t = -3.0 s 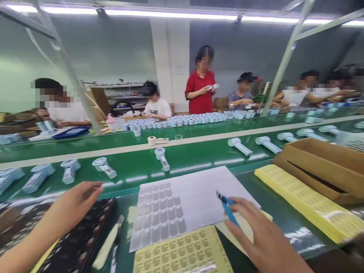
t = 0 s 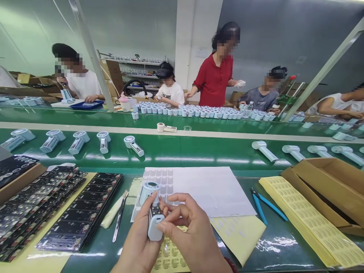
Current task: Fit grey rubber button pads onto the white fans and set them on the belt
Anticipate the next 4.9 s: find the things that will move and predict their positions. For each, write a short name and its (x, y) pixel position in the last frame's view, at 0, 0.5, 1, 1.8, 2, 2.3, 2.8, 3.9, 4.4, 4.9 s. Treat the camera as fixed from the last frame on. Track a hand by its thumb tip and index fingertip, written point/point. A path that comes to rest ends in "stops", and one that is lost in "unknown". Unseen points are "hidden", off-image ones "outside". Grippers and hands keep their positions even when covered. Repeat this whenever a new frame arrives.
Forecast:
white handheld fan: (152, 210) (153, 211) (163, 208) (177, 221) (177, 222) (175, 221) (179, 199) (181, 140) (206, 147) (206, 147)
white handheld fan: (134, 146) (134, 146) (134, 146) (134, 146) (134, 146) (134, 146) (134, 146) (134, 146) (154, 140) (149, 178)
left hand: (159, 196)/(158, 200) (158, 197)/(157, 201) (166, 198)/(165, 198) (186, 228)/(179, 214) (185, 229)/(178, 213) (185, 227)/(180, 214) (168, 189)/(178, 189) (183, 141)/(180, 141) (167, 145)/(160, 144) (153, 178)/(165, 184)
right hand: (160, 229)/(164, 204) (161, 230)/(165, 207) (149, 238)/(171, 193) (209, 212)/(208, 218) (201, 220)/(199, 226) (202, 221)/(203, 227) (179, 223)/(183, 227) (187, 207)/(175, 191) unknown

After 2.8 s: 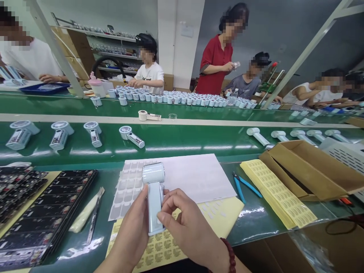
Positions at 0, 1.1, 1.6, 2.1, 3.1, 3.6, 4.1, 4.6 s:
white handheld fan: (155, 197) (162, 128) (189, 135) stops
white handheld fan: (131, 136) (131, 136) (131, 131) (115, 176) (121, 212) (134, 214) (148, 222) (153, 208)
grey rubber pad: hidden hidden hidden (157, 186) (129, 230) (137, 239) hidden hidden
left hand: (149, 183)/(160, 182) (167, 131)/(164, 130) (150, 135)/(142, 135) (131, 173)/(145, 178) (137, 193)/(137, 195) (145, 200)/(147, 198) (163, 217)/(157, 207) (156, 193)/(160, 194)
right hand: (160, 218)/(163, 222) (172, 197)/(159, 183) unknown

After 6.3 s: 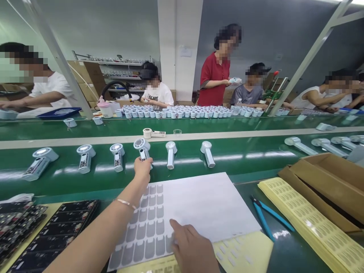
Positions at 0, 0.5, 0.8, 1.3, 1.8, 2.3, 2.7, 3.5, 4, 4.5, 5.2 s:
white handheld fan: (142, 150) (144, 253) outside outside outside outside outside (158, 201) (169, 153) (194, 172) (194, 172)
white handheld fan: (118, 156) (118, 156) (118, 156) (118, 156) (118, 156) (118, 156) (118, 156) (118, 156) (118, 156) (118, 187) outside
left hand: (152, 150)/(150, 149) (152, 234)/(155, 226) (154, 237)/(147, 244) (148, 237)/(145, 247) (163, 258)/(164, 252) (179, 270)/(170, 251) (160, 233)/(171, 232) (171, 194)/(166, 182) (167, 150)/(163, 147) unknown
right hand: (179, 244)/(168, 222) outside/(176, 243) outside/(160, 258) outside/(155, 259) (195, 256)/(195, 241) outside outside (181, 221)/(178, 217) (168, 202)/(163, 184) (160, 190)/(160, 178) outside/(156, 243)

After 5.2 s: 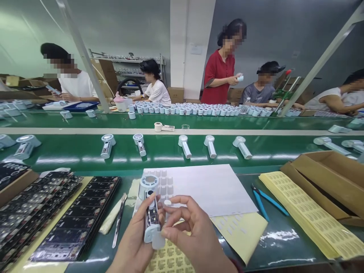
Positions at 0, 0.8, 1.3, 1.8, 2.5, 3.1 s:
white handheld fan: (151, 209) (150, 223) (167, 225) (172, 232) (175, 212) (170, 192)
grey rubber pad: (158, 240) (155, 240) (164, 257) hidden hidden hidden
left hand: (154, 197)/(158, 195) (157, 203)/(156, 207) (171, 214)/(172, 212) (184, 225)/(177, 219) (169, 203)/(167, 198) (167, 190)/(171, 185)
right hand: (164, 230)/(171, 202) (160, 243)/(164, 214) (197, 216)/(199, 206) (210, 252)/(209, 259) (180, 232)/(181, 236) (185, 196)/(184, 202)

